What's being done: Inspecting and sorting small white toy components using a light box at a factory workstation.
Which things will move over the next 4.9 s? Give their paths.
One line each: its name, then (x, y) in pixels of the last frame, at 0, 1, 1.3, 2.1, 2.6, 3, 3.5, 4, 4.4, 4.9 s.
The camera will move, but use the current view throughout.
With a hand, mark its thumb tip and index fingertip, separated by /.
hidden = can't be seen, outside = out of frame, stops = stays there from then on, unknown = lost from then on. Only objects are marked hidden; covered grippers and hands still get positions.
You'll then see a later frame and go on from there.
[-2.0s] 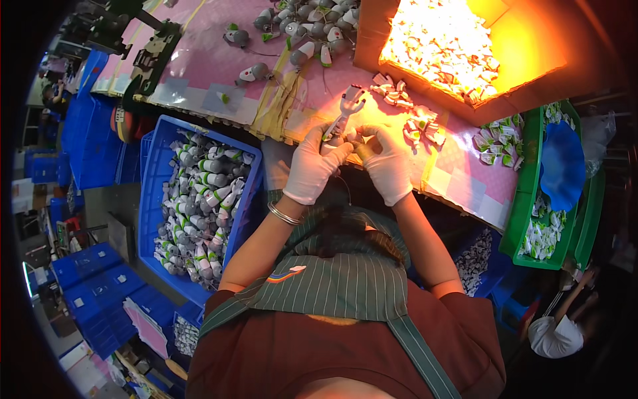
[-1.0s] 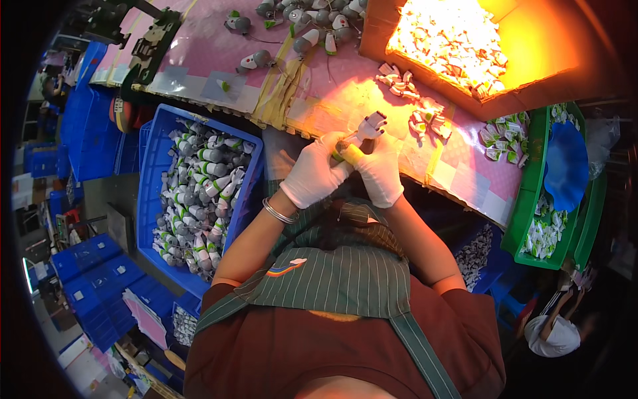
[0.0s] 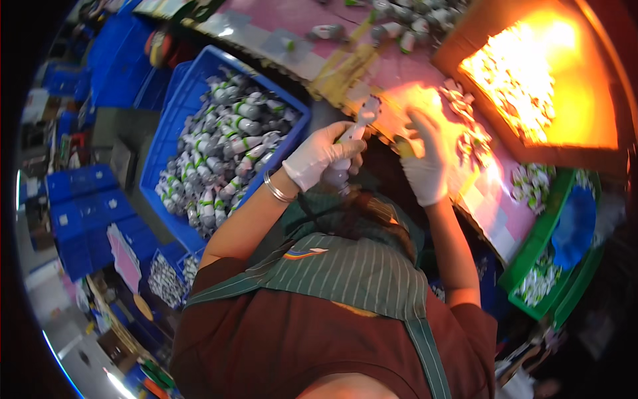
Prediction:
grey and white toy figure: (328, 32) (318, 47) (315, 53) (368, 143) (379, 139) (380, 137) (379, 140) (381, 137) (382, 139) (385, 140)
small green and white toy part: (289, 45) hidden hidden (391, 129) hidden hidden hidden hidden hidden hidden
left hand: (360, 143)/(361, 139) (338, 30)/(321, 34) (326, 52)/(321, 42) (385, 143)/(373, 117) (384, 155)/(379, 123) (385, 154)/(385, 134) (384, 154)/(382, 137) (386, 153)/(384, 132) (387, 151)/(387, 128) (388, 158)/(388, 137)
right hand: (401, 140)/(406, 116) (402, 152)/(403, 136) (398, 144)/(399, 130) (404, 124)/(400, 127) (401, 132)/(398, 133) (401, 134)/(395, 133) (392, 144)/(393, 138) (397, 140)/(398, 145) (397, 138)/(398, 139) (396, 139)/(398, 128)

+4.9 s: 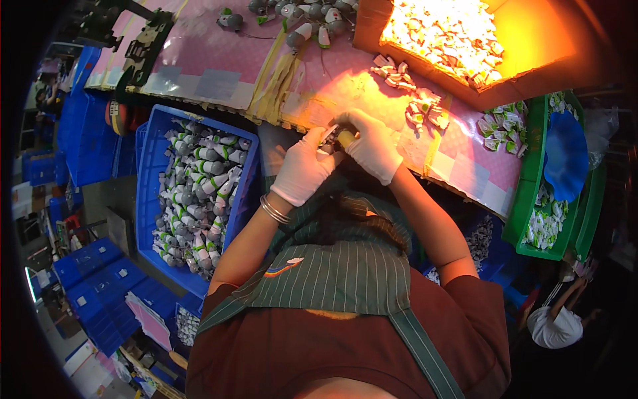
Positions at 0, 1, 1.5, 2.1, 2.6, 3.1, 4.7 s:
grey and white toy figure: (329, 141) (341, 146) (346, 139) (342, 139) (327, 133) (330, 130) (183, 139)
white forked toy part: hidden (368, 116) (367, 108) (360, 101) (344, 93) (349, 94) (172, 128)
left hand: (340, 156)/(334, 136) (357, 153)/(350, 136) (360, 151)/(349, 129) (361, 146)/(353, 135) (347, 141)/(336, 124) (340, 145)/(333, 120) (183, 135)/(187, 136)
right hand: (341, 135)/(339, 124) (359, 129)/(353, 117) (358, 126)/(360, 113) (474, 140)/(477, 134) (348, 130)/(353, 120) (341, 131)/(339, 116) (364, 131)/(364, 114)

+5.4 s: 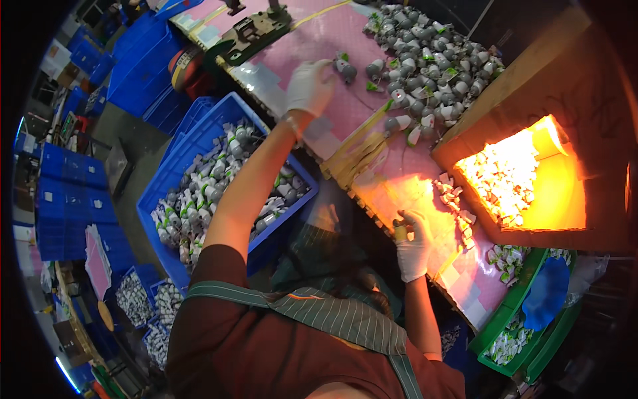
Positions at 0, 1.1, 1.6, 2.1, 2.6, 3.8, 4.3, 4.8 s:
grey and white toy figure: (345, 70) (364, 232) (368, 228) (372, 215) (374, 217) (386, 226) (390, 226) (380, 239)
white forked toy part: hidden hidden hidden hidden hidden (410, 224) (419, 214) (422, 211)
left hand: (330, 76)/(325, 64) (382, 230)/(377, 223) (379, 241)/(377, 220) (374, 224)/(382, 207) (377, 234)/(379, 213) (394, 239)/(394, 224) (394, 241)/(396, 226) (399, 240)/(395, 237)
right hand: (397, 224)/(402, 215) (402, 212)/(394, 221) (395, 219)/(388, 218) (389, 220)/(380, 221) (389, 217)/(392, 209) (411, 232)/(412, 222) (402, 219)/(407, 212) (400, 243)/(401, 232)

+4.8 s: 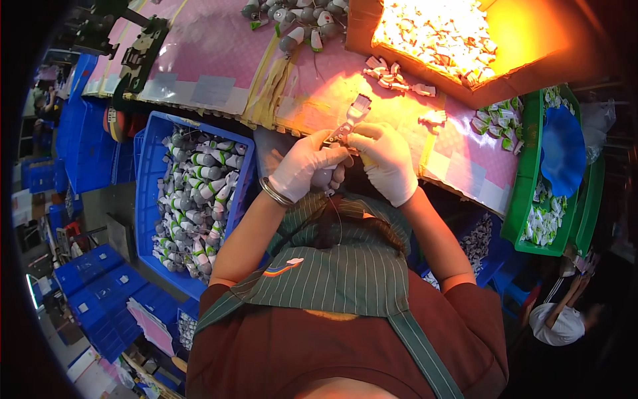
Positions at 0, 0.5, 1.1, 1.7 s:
grey and white toy figure: (330, 160) (335, 149) (334, 145) (320, 135)
white forked toy part: (359, 108) (364, 107) (356, 103) (336, 95)
left hand: (345, 150)/(345, 149) (352, 150)/(348, 144) (352, 146)/(349, 136) (337, 144)/(330, 126)
right hand: (356, 153)/(348, 141) (389, 147)/(382, 131) (446, 126)/(449, 120) (345, 135)/(347, 120)

